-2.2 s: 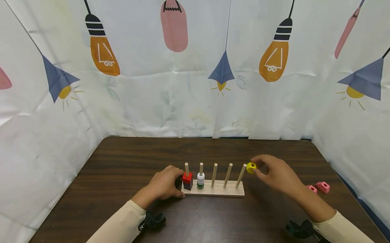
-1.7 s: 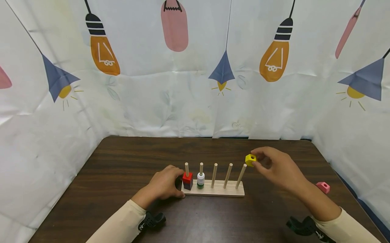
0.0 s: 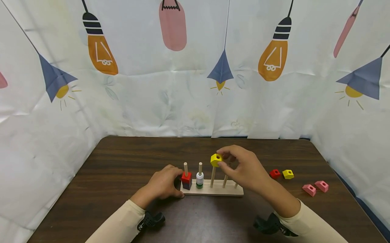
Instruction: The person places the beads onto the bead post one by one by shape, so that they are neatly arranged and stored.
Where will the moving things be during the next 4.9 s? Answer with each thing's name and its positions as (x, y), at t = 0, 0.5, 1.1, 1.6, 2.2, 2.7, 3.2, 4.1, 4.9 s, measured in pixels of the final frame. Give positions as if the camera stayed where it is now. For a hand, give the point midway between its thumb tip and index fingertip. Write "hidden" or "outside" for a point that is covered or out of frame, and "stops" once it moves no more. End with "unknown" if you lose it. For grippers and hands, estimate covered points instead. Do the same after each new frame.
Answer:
yellow wooden bead: (216, 160) (214, 163) (213, 169) (213, 174) (212, 182) stops
right hand: (214, 162) (209, 165) (211, 164) (215, 165) (213, 173) (213, 176) (219, 190) (254, 186) (270, 177)

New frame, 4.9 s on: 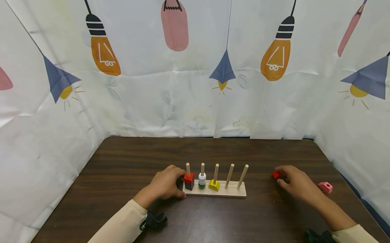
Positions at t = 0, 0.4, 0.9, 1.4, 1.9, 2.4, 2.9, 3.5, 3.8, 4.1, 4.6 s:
red wooden bead: (277, 175) (273, 177) (266, 178) (259, 174) (258, 167) (257, 161) (249, 160) (239, 161) (234, 160) (229, 161) (221, 160)
right hand: (273, 178) (270, 178) (262, 181) (255, 175) (255, 167) (253, 161) (246, 160) (236, 161) (231, 161) (226, 161) (217, 162)

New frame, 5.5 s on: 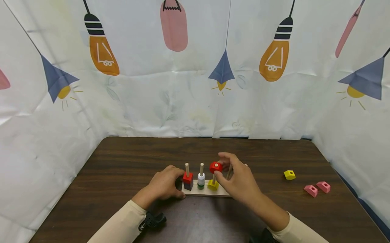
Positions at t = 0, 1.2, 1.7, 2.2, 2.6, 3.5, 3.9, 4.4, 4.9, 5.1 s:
red wooden bead: (216, 167) (214, 180) stops
yellow wooden bead: (289, 175) (289, 175) (289, 175) (289, 175) (289, 175) (289, 174) (284, 176) (269, 178) (262, 173) (262, 169)
right hand: (212, 166) (214, 177) (223, 191) (240, 197) (263, 181) (287, 177) (282, 179) (267, 180) (260, 176) (260, 173)

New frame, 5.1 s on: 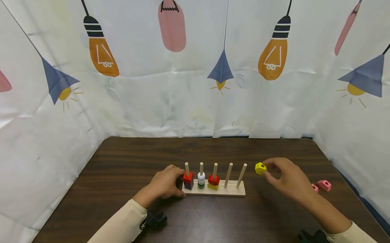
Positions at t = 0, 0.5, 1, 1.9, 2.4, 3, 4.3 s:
yellow wooden bead: (261, 168) (259, 161) (253, 158) (237, 158) (230, 159) (220, 161) (215, 164)
right hand: (260, 172) (258, 165) (253, 161) (236, 161) (229, 162) (219, 163) (212, 167)

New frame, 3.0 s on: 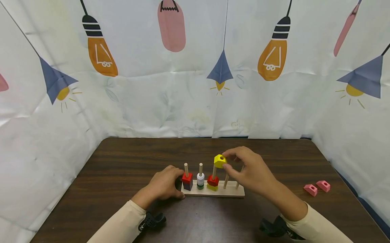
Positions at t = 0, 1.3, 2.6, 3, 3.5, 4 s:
yellow wooden bead: (220, 161) (215, 165) (213, 176) stops
right hand: (219, 164) (211, 167) (215, 170) (216, 182) (230, 201) (263, 192)

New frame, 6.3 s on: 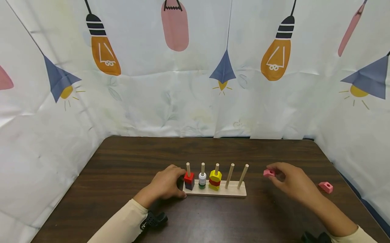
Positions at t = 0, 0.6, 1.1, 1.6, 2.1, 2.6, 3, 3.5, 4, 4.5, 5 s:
pink wooden bead: (269, 173) (263, 166) (255, 161) (244, 161) (235, 162) (232, 165) (230, 171) (228, 177) (227, 182) (226, 186) (226, 186)
right hand: (265, 176) (259, 169) (251, 165) (239, 164) (231, 166) (226, 168) (226, 172) (225, 180) (223, 186) (223, 190) (237, 187)

